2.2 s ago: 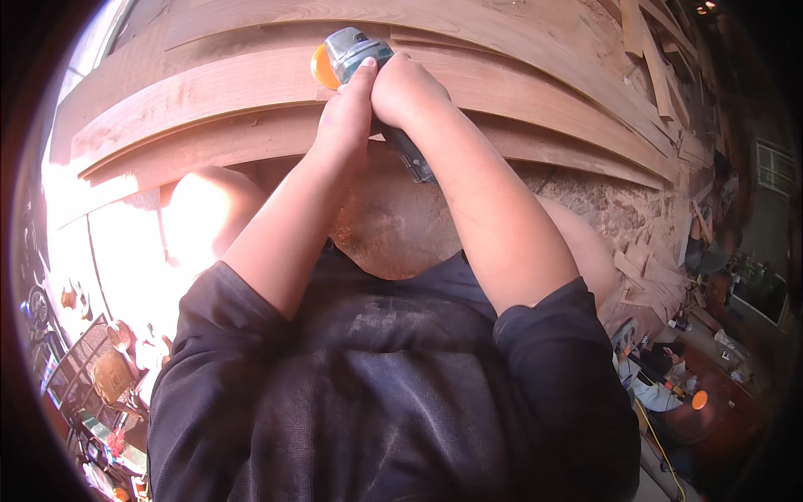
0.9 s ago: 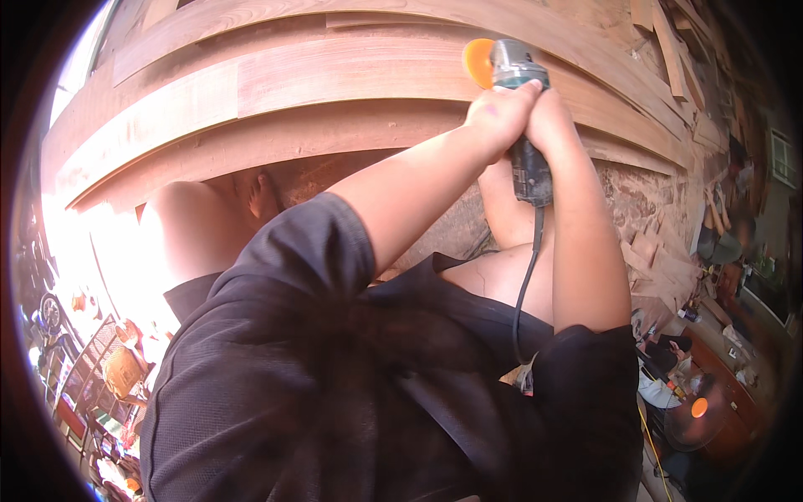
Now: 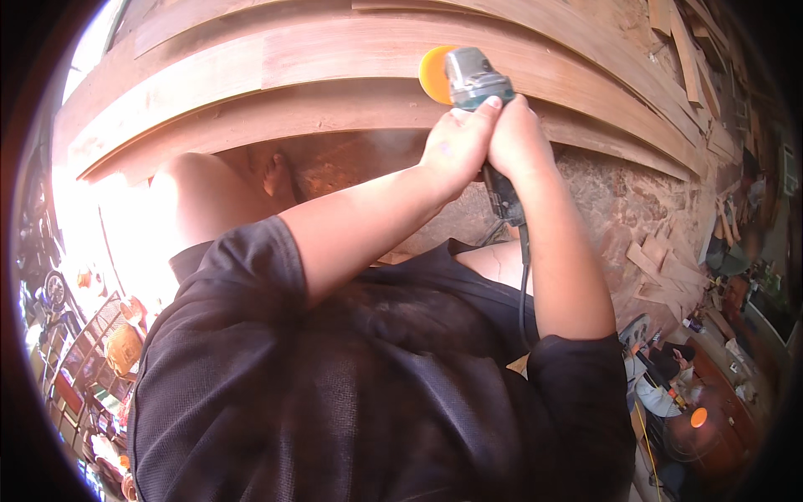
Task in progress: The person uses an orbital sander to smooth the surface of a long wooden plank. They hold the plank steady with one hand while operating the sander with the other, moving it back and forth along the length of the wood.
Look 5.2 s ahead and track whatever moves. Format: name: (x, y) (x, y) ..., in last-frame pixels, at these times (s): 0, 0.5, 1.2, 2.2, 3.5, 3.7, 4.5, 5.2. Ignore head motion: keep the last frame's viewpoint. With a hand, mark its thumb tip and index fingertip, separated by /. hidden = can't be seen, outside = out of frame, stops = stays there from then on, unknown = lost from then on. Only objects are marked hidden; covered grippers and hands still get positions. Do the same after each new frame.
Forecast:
teal corded sander with orange pad: (489, 125) (518, 127) (538, 125) (543, 109) (614, 206) (604, 245) (587, 237) (576, 227)
round reddish sanding disc: hidden hidden hidden hidden (649, 135) (653, 184) (647, 172) (618, 150)
long smooth wooden plank: (364, 53) (364, 53) (364, 53) (364, 53) (364, 53) (509, 64) (188, 134) (188, 134)
left hand: (493, 100)/(500, 123) (535, 98)/(520, 116) (556, 97)/(542, 115) (559, 78)/(542, 92) (441, 74)/(434, 36) (419, 83)/(427, 26) (258, 77)/(237, 46) (507, 319)/(553, 290)
right hand: (465, 111)/(508, 109) (498, 102)/(526, 116) (525, 98)/(540, 115) (529, 79)/(541, 95) (654, 205)/(613, 176) (638, 248)/(611, 218) (630, 236)/(595, 203) (615, 228)/(565, 186)

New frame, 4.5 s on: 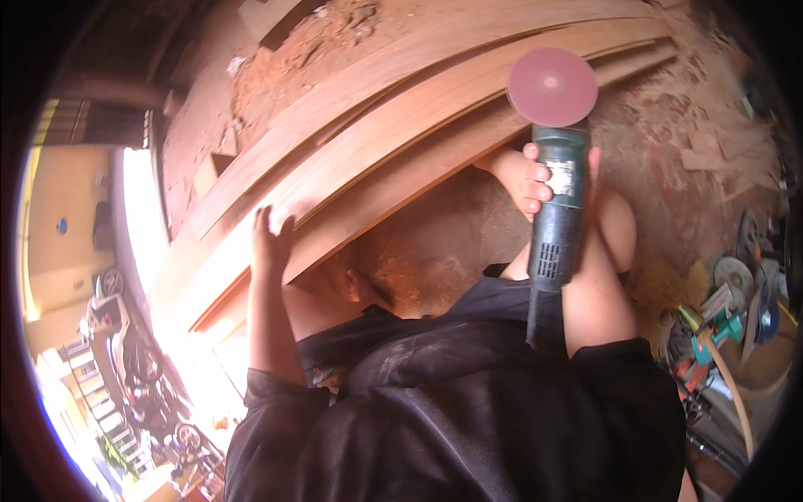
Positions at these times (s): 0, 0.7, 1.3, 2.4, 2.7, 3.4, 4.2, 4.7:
teal corded sander with orange pad: (560, 182) (539, 181) (498, 169) (481, 115) (456, 138) (473, 157) (514, 292) (544, 283)
round reddish sanding disc: (552, 87) (514, 97) (431, 112) hidden hidden (403, 124) (320, 204) (454, 276)
left hand: (292, 219)/(269, 206) (545, 300)/(564, 248) (492, 271)/(500, 228) (353, 185)/(372, 180) (351, 187)/(364, 185) (361, 189)/(374, 185) (268, 212)/(296, 205) (398, 247)/(477, 244)
right hand: (602, 148)/(535, 150) (574, 154)/(513, 159) (494, 122)/(480, 151) (444, 108)/(468, 103) (418, 136)/(445, 124) (451, 120)/(449, 150) (539, 231)/(476, 287) (590, 218)/(498, 251)

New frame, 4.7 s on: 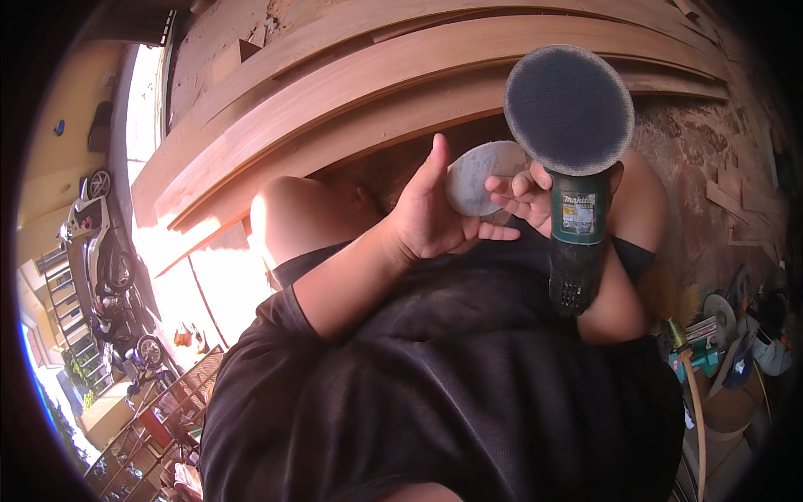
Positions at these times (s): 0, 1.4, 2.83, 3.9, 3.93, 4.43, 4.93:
teal corded sander with orange pad: (577, 207) (543, 207) (558, 210) (535, 218) (529, 213) (524, 193) (461, 242)
round reddish sanding disc: (487, 179) (500, 121) (530, 118) hidden hidden (426, 155) hidden
left hand: (440, 131)/(513, 157) (520, 186)/(484, 119) (523, 198)/(462, 65) (538, 158)/(520, 112) (530, 145)/(513, 105) (394, 111)/(455, 106) (406, 145)/(471, 176)
right hand: (627, 160)/(542, 160) (570, 151)/(514, 180) (571, 161)/(525, 192) (549, 159)/(503, 193) (545, 158)/(497, 192) (517, 203)/(502, 164) (476, 282)/(488, 209)

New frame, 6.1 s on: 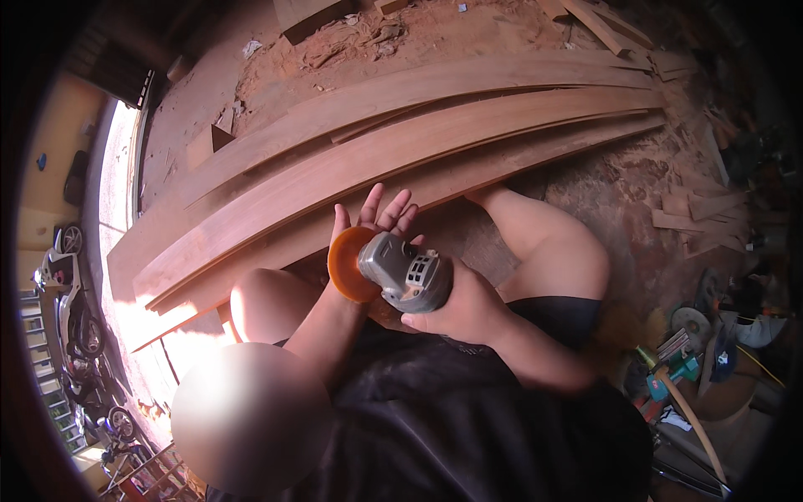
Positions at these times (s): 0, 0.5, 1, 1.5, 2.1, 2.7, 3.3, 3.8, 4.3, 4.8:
teal corded sander with orange pad: (414, 276) (413, 275) (408, 286) (417, 269) (479, 190) (492, 155) (504, 148) (419, 166) (508, 137) (405, 162)
round reddish sanding disc: hidden hidden (321, 263) (347, 233) (442, 118) hidden hidden hidden hidden hidden
long smooth wooden plank: (376, 153) (376, 153) (376, 153) (376, 153) (376, 153) (326, 180) (347, 177) (345, 178) (347, 175) (340, 180)
left hand: (341, 201)/(394, 189) (379, 243)/(365, 195) (287, 189)/(325, 163) (339, 230)/(366, 191) (478, 289)/(455, 219) (224, 209)/(209, 205) (211, 217)/(207, 219) (210, 215)/(206, 218) (212, 215)/(209, 217) (206, 220)/(204, 222)
right hand: (410, 320)/(422, 265) (395, 309)/(404, 269) (392, 312)/(390, 281) (401, 278)/(405, 247) (475, 140)/(474, 156) (468, 145)/(480, 143) (476, 141)/(488, 136) (400, 170)/(419, 149) (477, 127)/(492, 127) (388, 169)/(406, 146)

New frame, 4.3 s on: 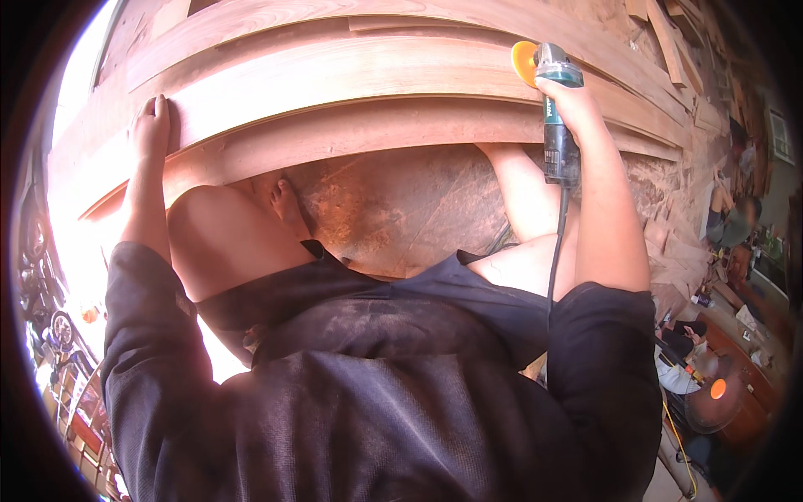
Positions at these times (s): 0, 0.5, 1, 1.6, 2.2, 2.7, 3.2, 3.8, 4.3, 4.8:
teal corded sander with orange pad: (560, 108) (436, 85) (509, 96) (551, 112) (452, 87) (533, 114) (528, 125) (424, 118) (561, 140) (365, 97)
long smooth wooden plank: (345, 69) (331, 71) (340, 69) (340, 71) (338, 69) (344, 66) (344, 63) (332, 65) (347, 64) (365, 54)
right hand: (533, 81)/(544, 86) (414, 86)/(442, 64) (483, 69)/(501, 72) (522, 87)/(537, 88) (423, 82)/(447, 60) (506, 87)/(521, 88) (499, 109)/(518, 98) (406, 121)/(449, 95) (539, 113)/(552, 118) (354, 108)/(408, 79)

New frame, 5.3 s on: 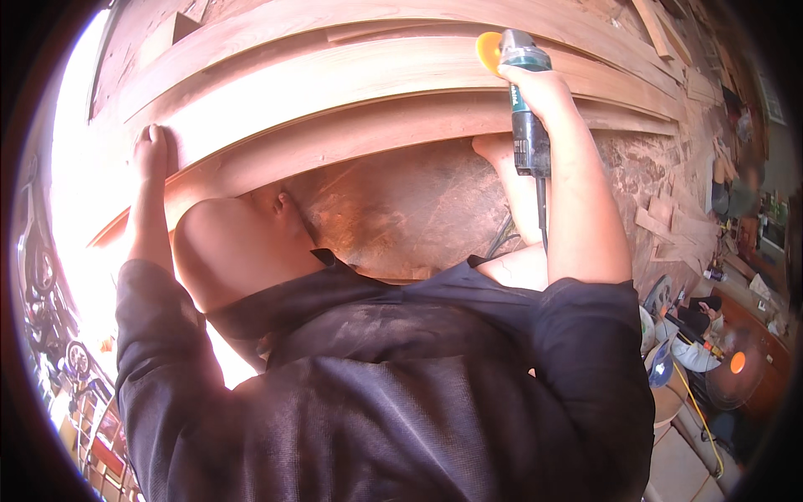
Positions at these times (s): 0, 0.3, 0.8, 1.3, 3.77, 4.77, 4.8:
teal corded sander with orange pad: (527, 98) (362, 90) (540, 98) (367, 90) (554, 141) (532, 123) (535, 123)
long smooth wooden plank: (333, 75) (299, 86) (333, 80) (305, 85) (335, 72) (327, 77) (327, 77)
left hand: (156, 125)/(155, 124) (156, 125)/(155, 125) (156, 125)/(156, 125) (155, 126)/(154, 125) (138, 176)/(126, 152) (140, 139)/(134, 133) (140, 138)/(134, 131)
right hand: (494, 72)/(511, 72) (346, 89)/(381, 57) (509, 69)/(523, 72) (342, 92)/(379, 56) (533, 117)/(542, 115) (505, 103)/(521, 100) (506, 100)/(521, 98)

